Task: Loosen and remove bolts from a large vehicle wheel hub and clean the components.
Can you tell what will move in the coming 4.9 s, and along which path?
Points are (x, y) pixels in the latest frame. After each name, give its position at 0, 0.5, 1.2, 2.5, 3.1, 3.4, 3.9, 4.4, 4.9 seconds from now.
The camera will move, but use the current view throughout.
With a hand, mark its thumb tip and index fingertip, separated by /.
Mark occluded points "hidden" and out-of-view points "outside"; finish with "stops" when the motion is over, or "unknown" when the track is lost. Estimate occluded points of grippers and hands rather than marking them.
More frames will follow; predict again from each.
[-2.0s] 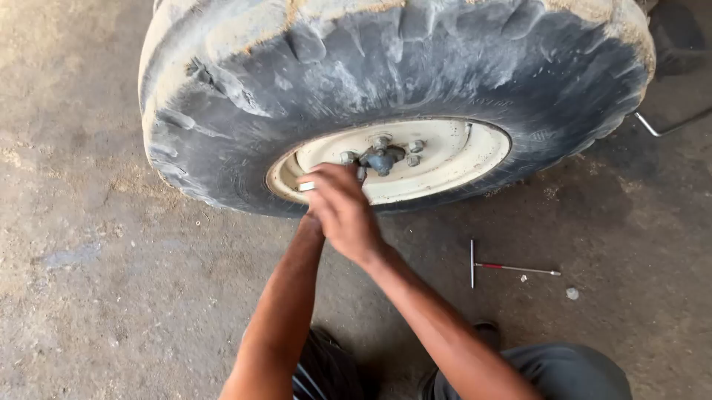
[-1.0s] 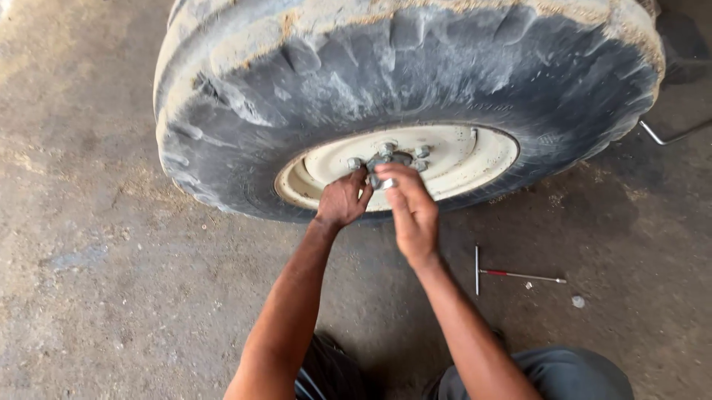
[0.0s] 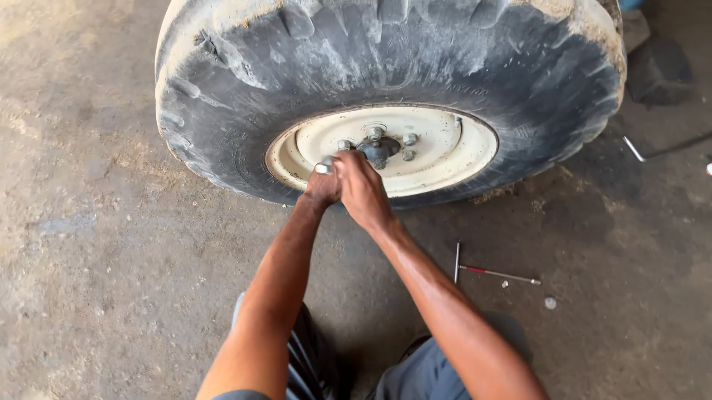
silver offset ring wrench: (325, 168) (325, 154) (446, 156) (436, 150) (432, 147) (420, 148) (356, 149) (336, 172) (437, 156)
large tractor wheel with cream rim: (386, 102) (386, 102) (386, 102) (364, 100) (365, 98) (368, 101) (376, 100) (375, 92) (370, 96)
left hand: (349, 171)/(347, 165) (344, 178)/(347, 165) (388, 159)/(374, 166) (387, 160)/(365, 173) (385, 160)/(366, 175) (383, 161)/(366, 173) (381, 169)/(372, 171) (347, 160)/(333, 158) (381, 147)/(380, 166)
right hand: (338, 166)/(332, 158) (341, 156)/(341, 153) (456, 146)/(446, 148) (527, 154)/(493, 148) (522, 136)/(497, 159) (485, 132)/(465, 159) (385, 146)/(379, 133) (336, 170)/(317, 166) (455, 154)/(451, 147)

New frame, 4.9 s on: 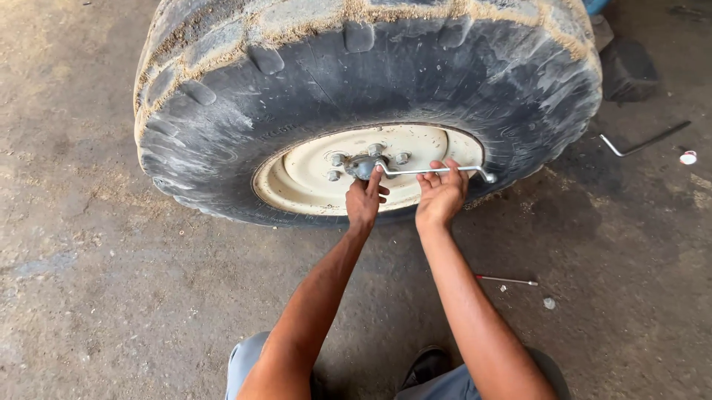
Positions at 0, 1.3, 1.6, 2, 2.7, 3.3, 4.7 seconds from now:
silver offset ring wrench: (436, 170) (412, 164) (414, 173) (412, 173) (368, 193) (342, 204) (422, 181)
left hand: (379, 166)/(380, 183) (376, 177)/(367, 188) (375, 180)/(364, 189) (373, 184)/(365, 193) (364, 188)/(363, 186) (381, 190)/(370, 188) (372, 183)/(377, 179)
right hand: (454, 167)/(450, 160) (416, 163)/(403, 162) (452, 169)/(442, 155) (449, 158)/(443, 166) (347, 171)/(332, 178) (313, 215)/(302, 215) (424, 174)/(423, 173)

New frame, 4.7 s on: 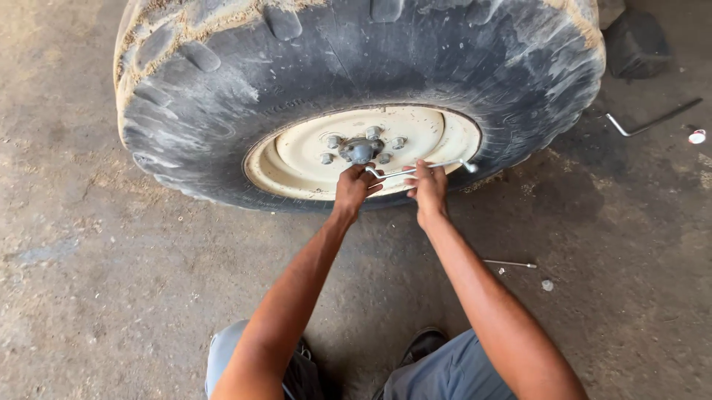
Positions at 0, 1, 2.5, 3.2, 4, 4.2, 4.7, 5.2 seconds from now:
silver offset ring wrench: (421, 169) (389, 151) (434, 156) stops
large tractor wheel with cream rim: (362, 104) (367, 113) (368, 109) (375, 112) stops
right hand: (423, 161)/(421, 161) (379, 159)/(376, 159) (431, 151)/(425, 153) (439, 147)/(433, 147) (440, 145)/(435, 145) (440, 144)/(434, 145) (438, 143)/(432, 145) (443, 145)/(437, 145)

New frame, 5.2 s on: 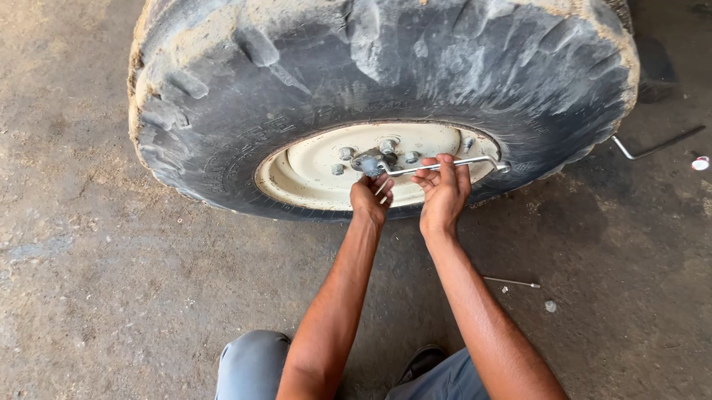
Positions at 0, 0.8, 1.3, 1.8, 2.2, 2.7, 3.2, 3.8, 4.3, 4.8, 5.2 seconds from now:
silver offset ring wrench: (443, 166) (429, 180) (345, 165) (393, 166) (398, 163) (413, 173) (410, 199) (407, 203) (404, 212) (402, 212) (414, 191)
left hand: (364, 175)/(378, 173) (360, 173)/(375, 171) (364, 171)/(377, 172) (366, 173)/(379, 168) (358, 173)/(374, 174) (361, 173)/(375, 176) (361, 174)/(372, 177) (362, 173)/(373, 176) (363, 172)/(372, 171) (377, 173)/(379, 172) (380, 167)/(382, 169)
right hand: (449, 158)/(442, 157) (437, 174)/(431, 173) (356, 178)/(355, 166) (386, 172)/(389, 170) (394, 173)/(395, 169) (407, 171)/(406, 168) (406, 168)/(400, 165) (393, 175)/(389, 174) (387, 179)/(384, 179) (385, 178)/(384, 167) (387, 171)/(391, 162)

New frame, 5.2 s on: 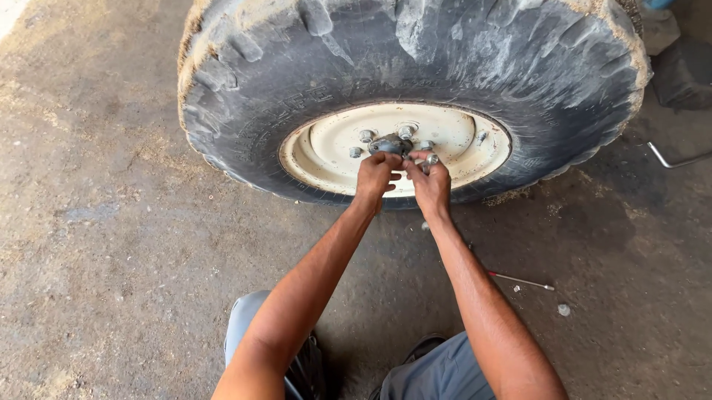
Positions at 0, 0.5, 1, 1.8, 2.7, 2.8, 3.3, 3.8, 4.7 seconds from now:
silver offset ring wrench: (429, 183) (428, 193) (426, 195) (431, 151) (423, 154) (421, 153) (424, 156) (423, 155) (409, 203)
left hand: (397, 159)/(399, 161) (392, 142)/(394, 153) (388, 142)/(395, 155) (385, 150)/(395, 156) (389, 154)/(392, 156) (391, 146)/(393, 154) (388, 143)/(398, 156) (391, 141)/(399, 154) (391, 151)/(380, 159)
right hand: (404, 163)/(408, 155) (413, 158)/(415, 153) (411, 157)/(407, 164) (409, 142)/(414, 148) (402, 145)/(407, 153) (400, 147)/(408, 152) (401, 145)/(406, 154) (402, 147)/(407, 151) (405, 163)/(404, 164)

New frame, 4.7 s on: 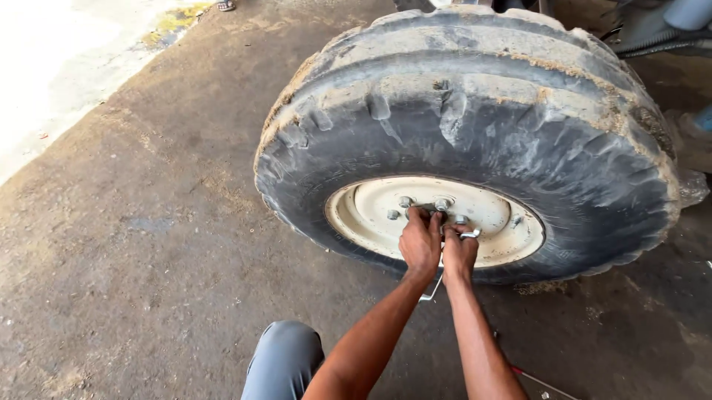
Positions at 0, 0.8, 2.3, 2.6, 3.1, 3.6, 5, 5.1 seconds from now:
silver offset ring wrench: (445, 267) (446, 268) (458, 223) (460, 221) (458, 220) (450, 220) stops
left hand: (437, 213)/(425, 219) (441, 214)/(430, 225) (423, 210)/(411, 216) (421, 210)/(418, 218) (420, 209)/(415, 213) (422, 209)/(421, 219) (424, 205)/(426, 210) (424, 205)/(427, 209)
right hand: (447, 227)/(446, 228) (448, 230)/(444, 228) (437, 211)/(438, 222) (441, 210)/(443, 219) (438, 211)/(448, 217) (437, 212)/(446, 212) (441, 206)/(447, 212) (439, 205)/(445, 209)

